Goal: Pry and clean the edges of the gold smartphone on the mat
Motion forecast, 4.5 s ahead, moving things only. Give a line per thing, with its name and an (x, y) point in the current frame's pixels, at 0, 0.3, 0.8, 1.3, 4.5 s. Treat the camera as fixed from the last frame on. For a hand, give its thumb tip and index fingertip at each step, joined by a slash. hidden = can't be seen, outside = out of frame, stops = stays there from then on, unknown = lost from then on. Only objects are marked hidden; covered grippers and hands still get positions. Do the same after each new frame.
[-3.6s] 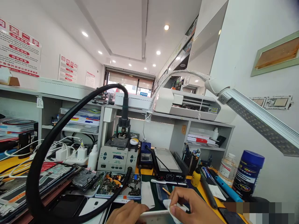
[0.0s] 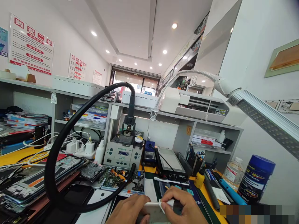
gold smartphone: hidden (155, 213) (157, 211) (148, 188) (160, 209)
small white cleaning cloth: (166, 205) (170, 206) (183, 201) (181, 198) hidden
right hand: (162, 202)/(161, 205) (169, 201)/(169, 205) (179, 198)/(179, 201) (175, 191)/(175, 194) (169, 185)/(163, 179)

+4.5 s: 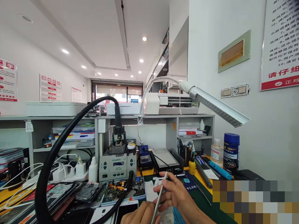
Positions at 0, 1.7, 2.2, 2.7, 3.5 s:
right hand: (162, 176)/(159, 174) (162, 185)/(160, 169) (164, 195)/(159, 167) (160, 204)/(150, 183) (159, 211)/(149, 186)

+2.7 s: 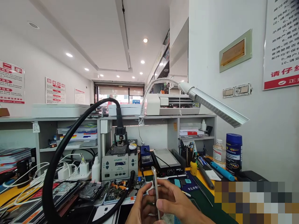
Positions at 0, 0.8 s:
left hand: (162, 220)/(152, 184) outside/(152, 183)
right hand: (160, 202)/(151, 182) (158, 209)/(149, 185)

